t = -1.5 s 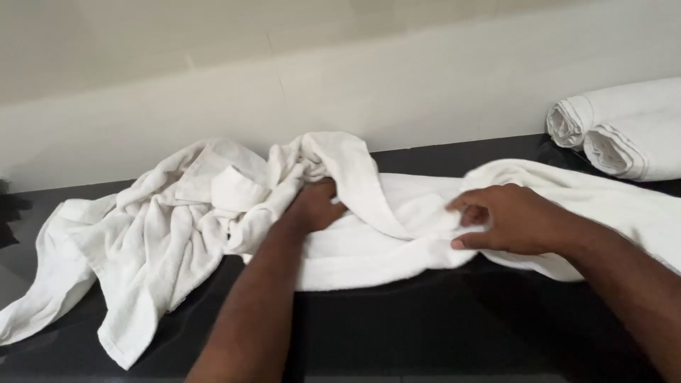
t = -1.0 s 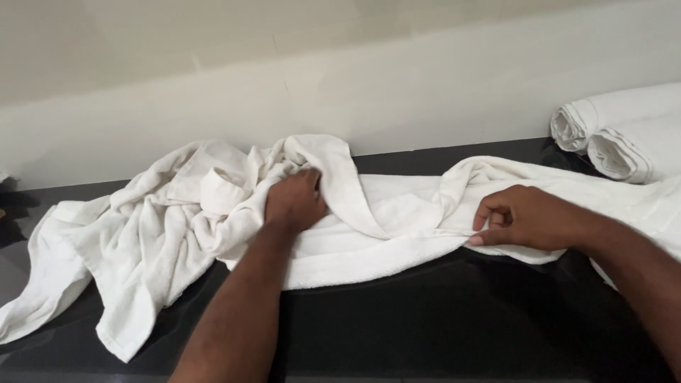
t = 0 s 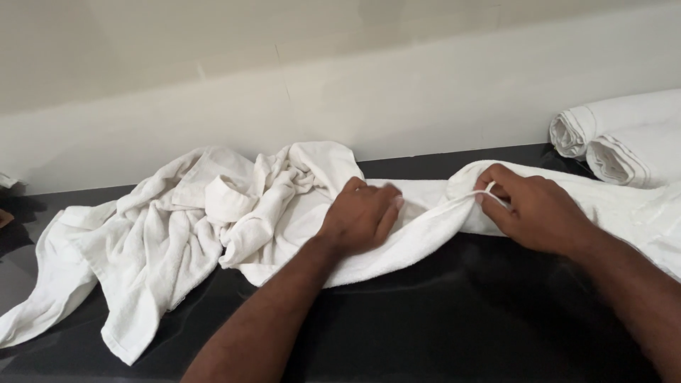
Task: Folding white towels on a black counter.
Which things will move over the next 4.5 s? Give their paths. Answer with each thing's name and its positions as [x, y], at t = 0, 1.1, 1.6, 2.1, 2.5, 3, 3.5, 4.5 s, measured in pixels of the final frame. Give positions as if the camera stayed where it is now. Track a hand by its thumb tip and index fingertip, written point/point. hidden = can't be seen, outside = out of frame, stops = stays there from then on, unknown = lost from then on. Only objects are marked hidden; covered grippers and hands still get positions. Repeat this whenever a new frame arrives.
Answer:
large white bath towel: [436, 211] [437, 203] [442, 197] [456, 189] [451, 190] [445, 199] [441, 191] [432, 196]
left hand: [397, 206]/[396, 199] [411, 225]/[400, 218] [400, 219]/[413, 176] [428, 203]/[423, 211] [402, 184]/[424, 198] [431, 245]/[429, 229] [442, 228]/[431, 212] [285, 226]/[258, 253]
right hand: [474, 201]/[482, 189] [564, 225]/[558, 211] [560, 167]/[552, 149] [453, 247]/[431, 216] [458, 214]/[465, 211] [527, 163]/[543, 135] [461, 234]/[461, 224] [565, 200]/[572, 200]

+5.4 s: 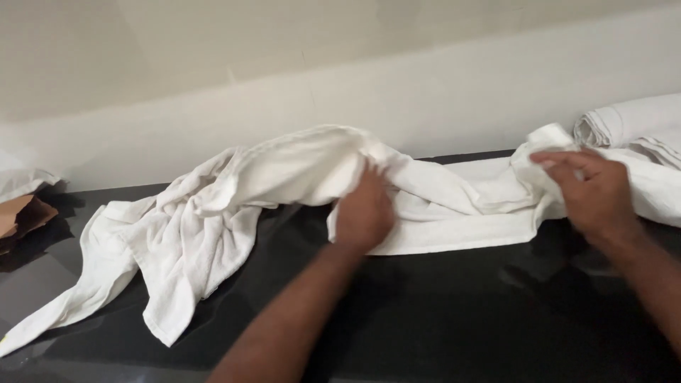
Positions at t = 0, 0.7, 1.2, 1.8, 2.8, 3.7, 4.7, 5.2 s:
large white bath towel: [447, 197] [471, 202] [482, 186] [492, 184] [500, 179] [510, 177] [504, 179] [492, 185]
left hand: [385, 196]/[385, 170] [441, 193]/[425, 217] [390, 194]/[321, 169] [366, 149]/[361, 161] [488, 172]/[482, 137] [475, 171]/[476, 177] [451, 159]/[472, 181] [399, 133]/[389, 126]
right hand: [548, 163]/[536, 160] [485, 214]/[491, 204] [463, 237]/[463, 228] [461, 235]/[461, 229] [498, 176]/[502, 136] [474, 193]/[475, 144] [481, 199]/[469, 150] [533, 181]/[509, 141]

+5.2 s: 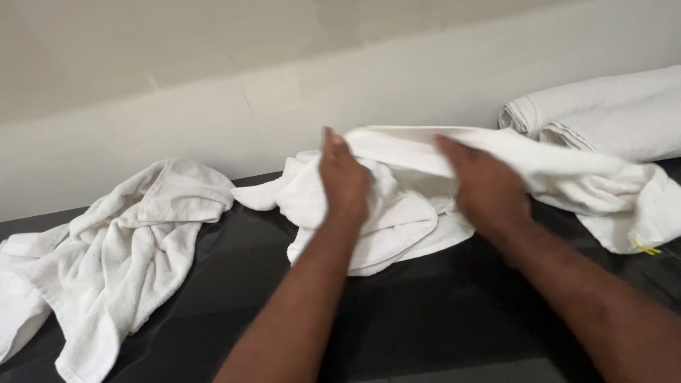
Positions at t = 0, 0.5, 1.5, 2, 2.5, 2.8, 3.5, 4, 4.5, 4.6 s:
large white bath towel: [431, 183] [423, 189] [423, 191] [440, 195] [424, 195] [415, 194] [417, 197] [433, 202] [402, 195] [392, 190]
left hand: [337, 138]/[329, 130] [210, 175]/[201, 170] [264, 194]/[257, 177] [307, 181]/[309, 172] [222, 203]/[214, 192] [221, 208]/[214, 197] [377, 187]/[371, 154] [431, 181]/[424, 177] [336, 125]/[343, 134] [285, 117]/[293, 114]
right hand: [467, 176]/[442, 139] [611, 158]/[610, 135] [550, 164]/[553, 154] [601, 146]/[589, 133] [602, 178]/[607, 145] [605, 166]/[608, 158] [600, 168]/[594, 155] [593, 178]/[586, 162] [574, 180]/[575, 170] [574, 179]/[577, 171]

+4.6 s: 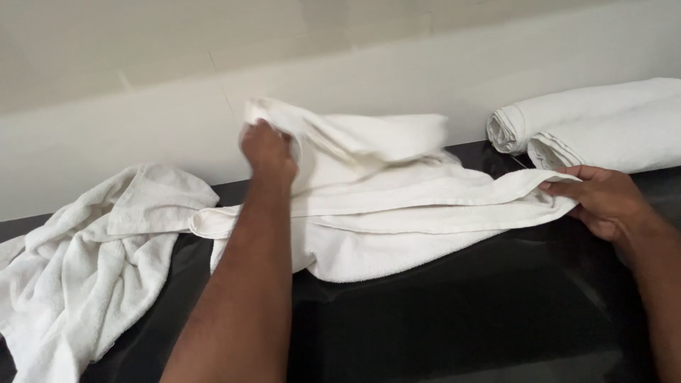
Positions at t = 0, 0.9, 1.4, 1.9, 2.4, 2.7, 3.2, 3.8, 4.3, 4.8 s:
large white bath towel: [372, 197] [364, 205] [367, 205] [356, 208] [340, 207] [339, 210] [344, 208] [351, 213] [368, 218] [394, 279]
left hand: [265, 122]/[273, 118] [276, 240]/[260, 208] [256, 229]/[257, 216] [219, 229]/[225, 213] [175, 206]/[168, 207] [186, 223]/[175, 220] [183, 217]/[183, 203] [195, 186]/[202, 186] [327, 223]/[316, 217] [410, 259]/[380, 253]
right hand: [547, 187]/[550, 179] [562, 176]/[561, 167] [552, 172]/[556, 172] [539, 190]/[541, 178] [543, 173]/[540, 179] [546, 171]/[530, 162] [564, 156]/[537, 152] [555, 153]/[553, 149] [497, 171]/[486, 173] [437, 251]/[434, 257]

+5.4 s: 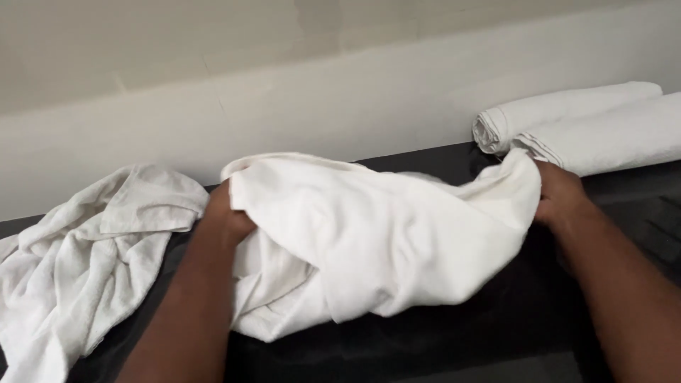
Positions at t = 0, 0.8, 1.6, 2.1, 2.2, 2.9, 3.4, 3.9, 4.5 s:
large white bath towel: [372, 239] [487, 287] [379, 240] [383, 246] [382, 246] [380, 246] [378, 245] [376, 242] [381, 234]
left hand: [260, 173]/[277, 172] [391, 240]/[404, 250] [215, 192]/[215, 206] [231, 210]/[222, 223] [232, 215]/[221, 230] [228, 217]/[224, 228] [233, 204]/[234, 220] [212, 203]/[215, 204] [231, 230]/[222, 241]
right hand: [514, 152]/[504, 158] [496, 180]/[486, 182] [563, 149]/[572, 160] [543, 169]/[528, 147] [538, 175]/[526, 150] [523, 197]/[540, 202] [516, 183]/[517, 187] [539, 161]/[543, 166] [516, 183]/[520, 172]

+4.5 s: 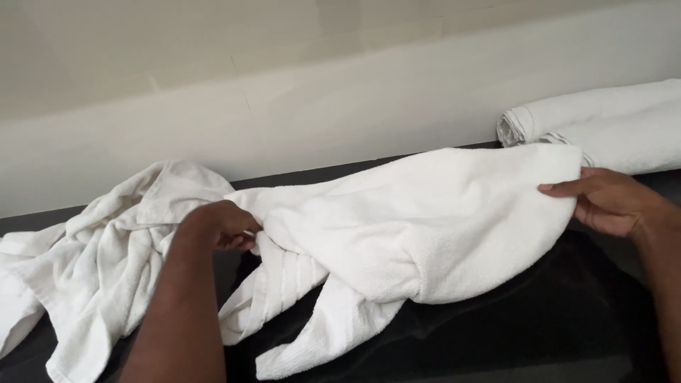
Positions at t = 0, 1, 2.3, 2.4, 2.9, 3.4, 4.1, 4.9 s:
large white bath towel: [399, 234] [407, 239] [460, 252] [458, 258] [455, 256] [453, 255] [450, 254] [446, 256]
left hand: [252, 225]/[243, 236] [313, 205]/[309, 207] [397, 206]/[384, 193] [393, 201]/[377, 192] [353, 181]/[345, 184] [349, 176]/[346, 186] [308, 166]/[299, 179] [315, 203]/[309, 213]
right hand: [540, 185]/[545, 174] [527, 207]/[536, 203] [427, 186]/[425, 179] [404, 215]/[407, 206] [399, 221]/[408, 209] [400, 219]/[409, 212] [407, 208]/[412, 208] [411, 209]/[414, 208]

